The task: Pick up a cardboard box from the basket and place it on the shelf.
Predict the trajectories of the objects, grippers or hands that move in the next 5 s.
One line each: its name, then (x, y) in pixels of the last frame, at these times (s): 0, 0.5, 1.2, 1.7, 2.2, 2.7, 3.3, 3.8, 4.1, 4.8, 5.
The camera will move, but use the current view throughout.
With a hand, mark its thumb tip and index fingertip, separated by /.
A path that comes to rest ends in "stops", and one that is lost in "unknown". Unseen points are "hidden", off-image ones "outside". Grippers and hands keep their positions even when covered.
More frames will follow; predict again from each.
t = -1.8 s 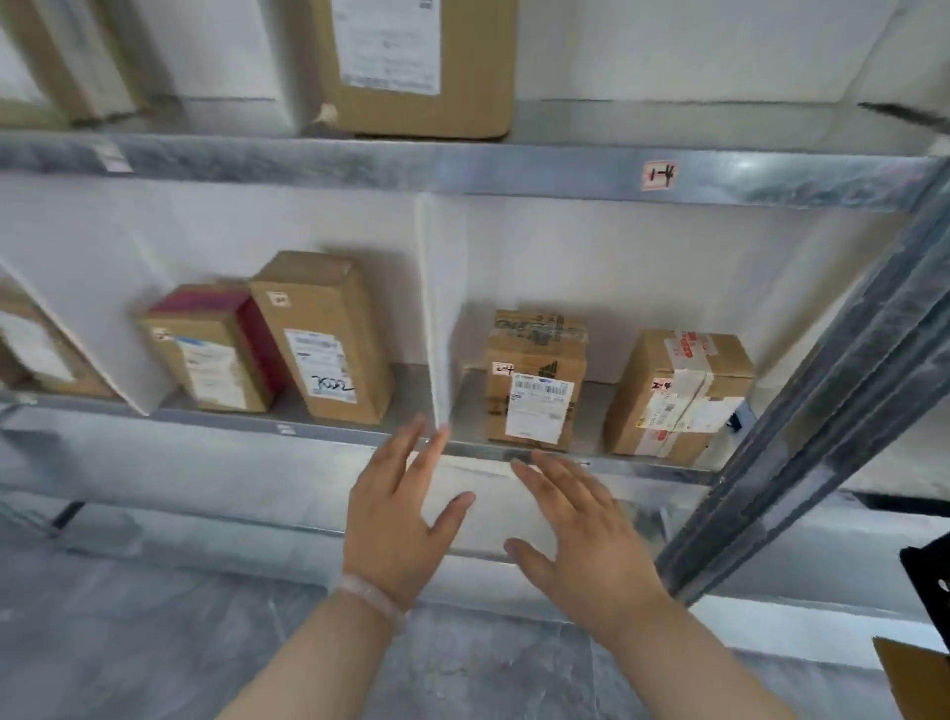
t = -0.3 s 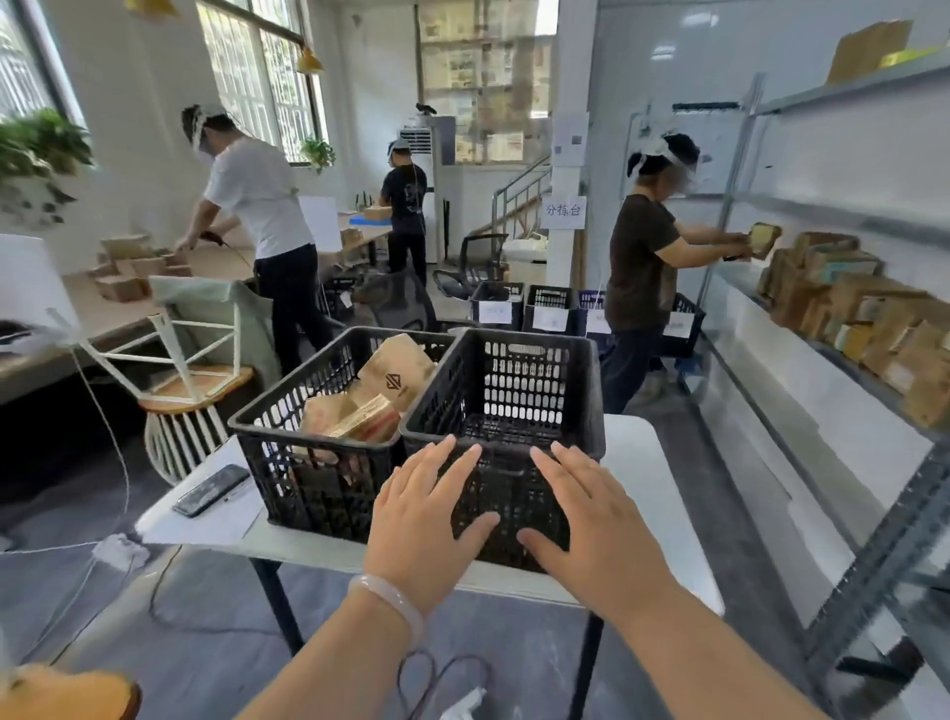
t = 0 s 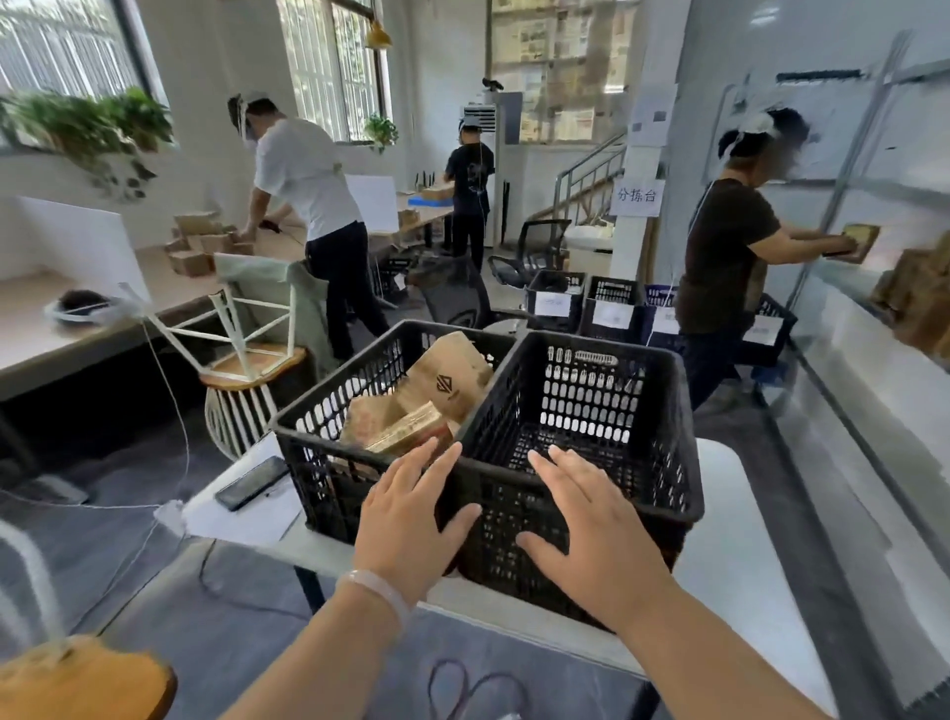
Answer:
small cardboard box with red stripe and J4-J06 label: (408, 432) (415, 419) (405, 369) (420, 341) (463, 313) (687, 343) outside outside outside outside outside
left hand: (474, 501)/(453, 440) (407, 437)/(406, 398) (398, 368)/(402, 360) (406, 352)/(412, 343) (463, 344)/(454, 304) (699, 408)/(692, 315) outside outside outside outside outside
right hand: (518, 531)/(532, 449) (430, 432)/(447, 385) (428, 384)/(455, 352) (435, 358)/(463, 325) (482, 350)/(521, 312) (702, 414)/(785, 359) unknown

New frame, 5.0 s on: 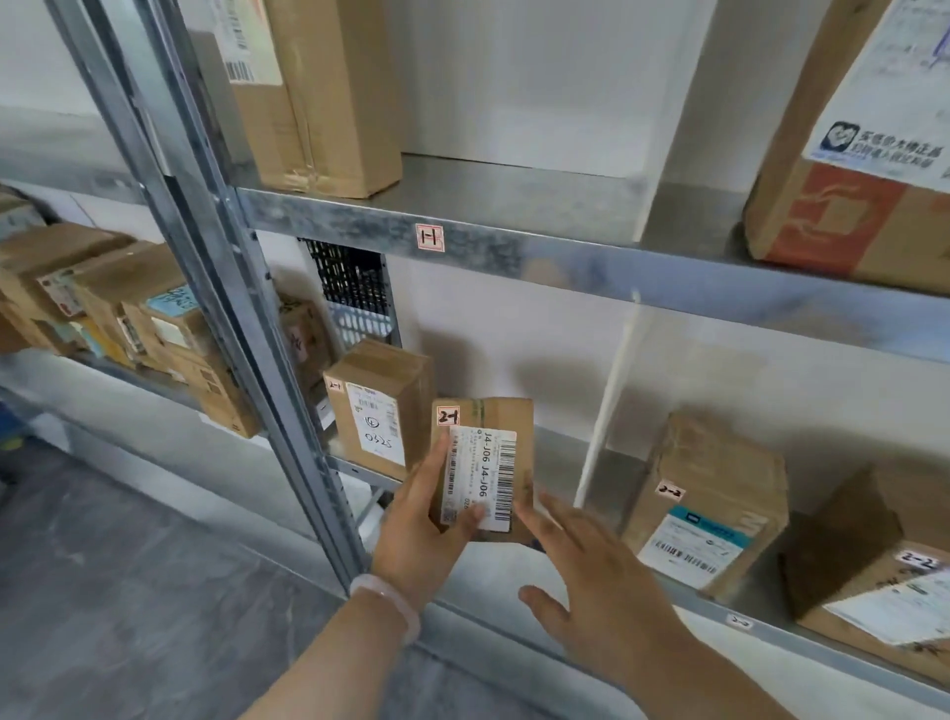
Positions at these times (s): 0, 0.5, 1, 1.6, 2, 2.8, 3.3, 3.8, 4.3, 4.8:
small cardboard box with red stripe and J4-J06 label: (482, 468) (498, 428) (499, 444) (501, 453) stops
left hand: (482, 508)/(448, 432) (493, 464)/(466, 399) (485, 492)/(473, 446) (320, 662)/(249, 588) unknown
right hand: (514, 588)/(528, 493) (504, 556)/(510, 488) (491, 555)/(495, 489) (348, 692)/(322, 583) unknown

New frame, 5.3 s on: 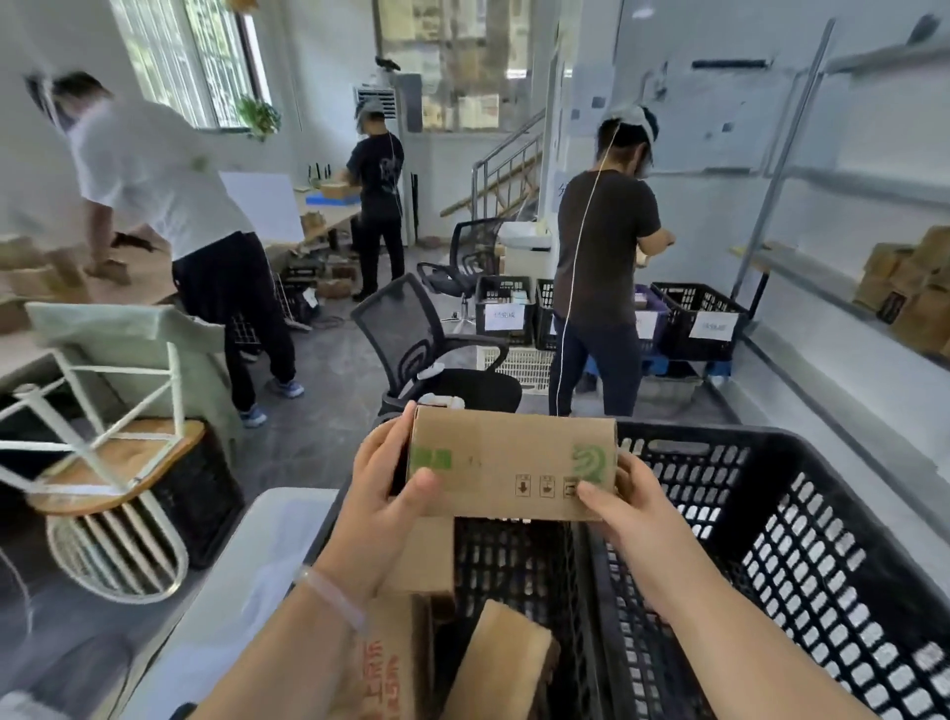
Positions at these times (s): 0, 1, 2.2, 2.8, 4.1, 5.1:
large cardboard box marked 7786: (512, 465) (542, 470) outside hidden hidden hidden
left hand: (442, 462)/(419, 404) (437, 434)/(446, 410) outside unknown
right hand: (574, 485)/(585, 447) (632, 472)/(627, 447) unknown

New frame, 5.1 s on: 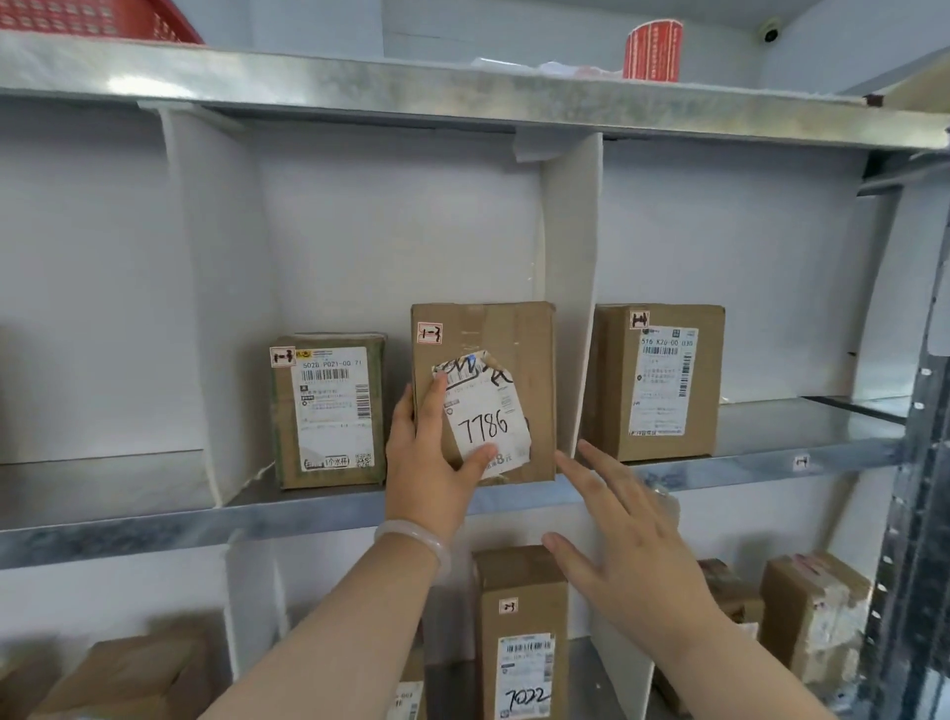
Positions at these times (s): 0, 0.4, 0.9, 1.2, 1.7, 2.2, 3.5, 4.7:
left hand: (488, 446)/(439, 367) (487, 440)/(437, 367) (358, 564)/(317, 487) outside unknown
right hand: (543, 534)/(558, 449) (541, 532)/(551, 455) (409, 616)/(412, 524) outside unknown

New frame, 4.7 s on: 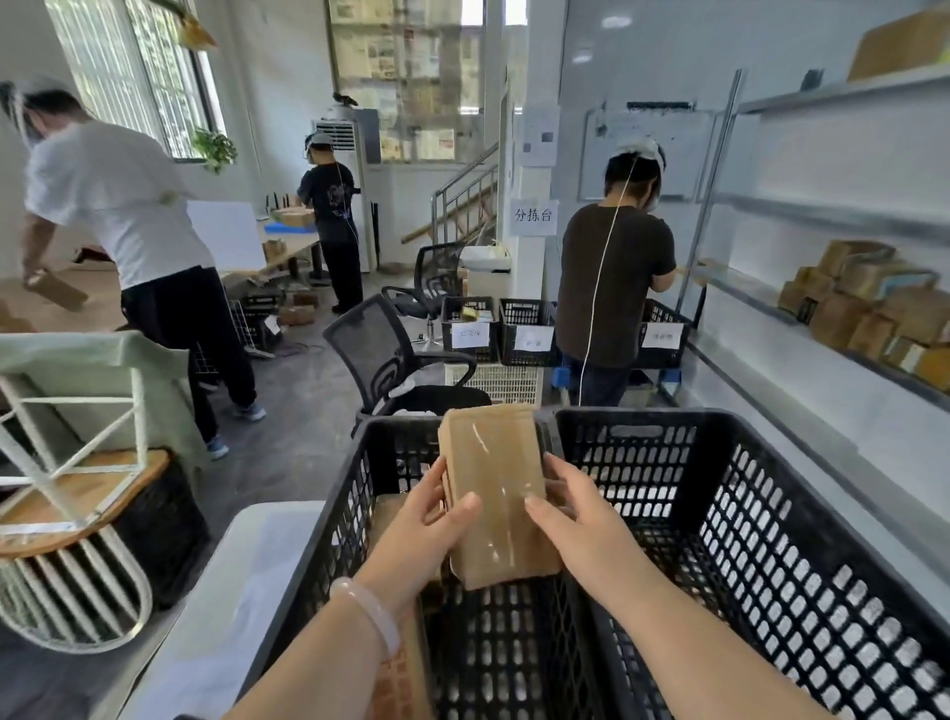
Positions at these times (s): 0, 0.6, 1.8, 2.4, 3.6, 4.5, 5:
small cardboard box marked 3753: (499, 494) (498, 480) (621, 507) outside hidden hidden hidden
left hand: (485, 491)/(456, 451) (477, 496)/(441, 445) (610, 491)/(583, 442) outside unknown
right hand: (527, 493)/(538, 448) (510, 508)/(539, 438) (673, 506)/(730, 432) unknown

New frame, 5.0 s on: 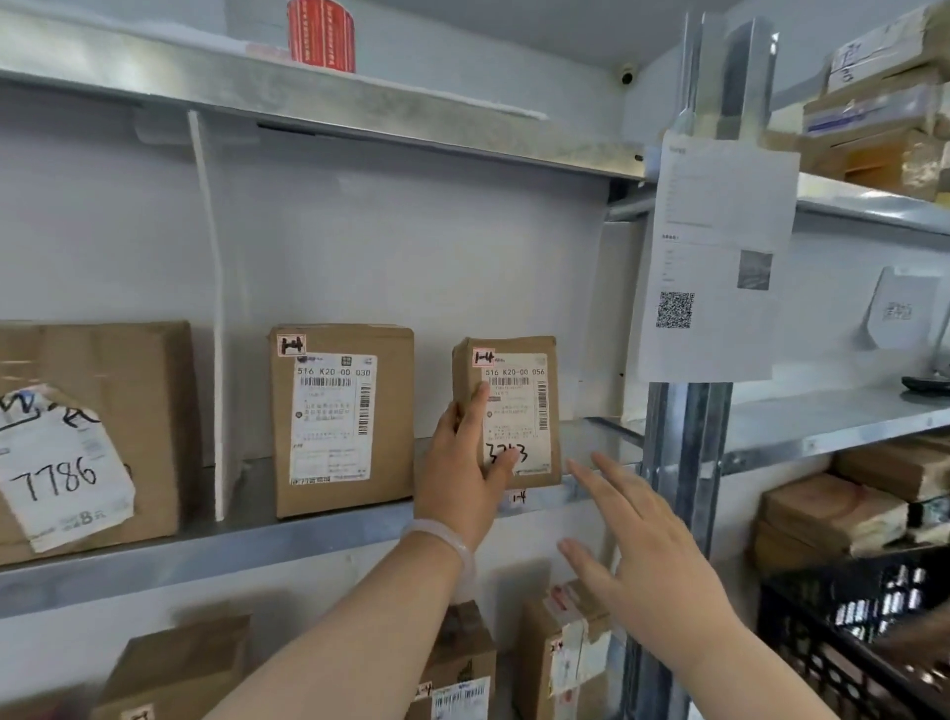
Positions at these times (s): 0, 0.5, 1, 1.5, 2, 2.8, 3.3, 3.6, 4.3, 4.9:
left hand: (510, 451)/(485, 379) (512, 452)/(492, 378) (462, 526)/(434, 447) unknown
right hand: (561, 538)/(577, 462) (546, 535)/(550, 465) (480, 582)/(485, 501) unknown

